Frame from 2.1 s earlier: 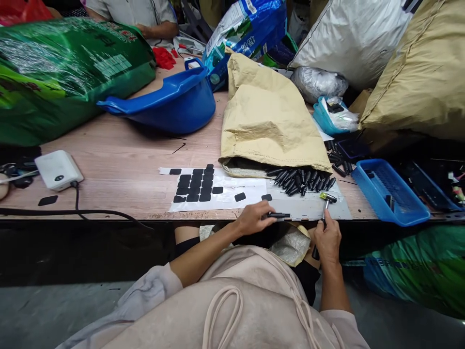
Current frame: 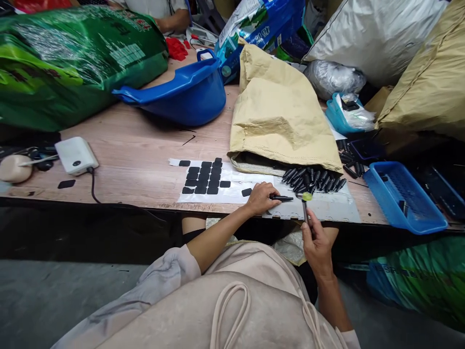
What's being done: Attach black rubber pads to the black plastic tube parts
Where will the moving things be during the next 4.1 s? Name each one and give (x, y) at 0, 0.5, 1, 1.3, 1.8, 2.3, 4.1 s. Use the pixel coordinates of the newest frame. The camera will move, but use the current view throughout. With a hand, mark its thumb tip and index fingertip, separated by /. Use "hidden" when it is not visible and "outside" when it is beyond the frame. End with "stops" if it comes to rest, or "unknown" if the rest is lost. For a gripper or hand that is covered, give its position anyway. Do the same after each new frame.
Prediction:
small yellow-headed mallet: (305, 206) (289, 206) (304, 206) (327, 210) (327, 210) (327, 209) hidden
black plastic tube: (281, 198) (278, 197) (281, 198) (281, 199) (283, 235) hidden hidden
left hand: (279, 202)/(278, 198) (278, 202)/(278, 198) (279, 202)/(278, 198) (279, 204)/(278, 199) (278, 235)/(280, 232) (266, 229)/(267, 228) (276, 198)/(276, 194)
right hand: (300, 224)/(301, 208) (292, 223)/(290, 207) (304, 223)/(306, 209) (326, 226)/(330, 214) stops

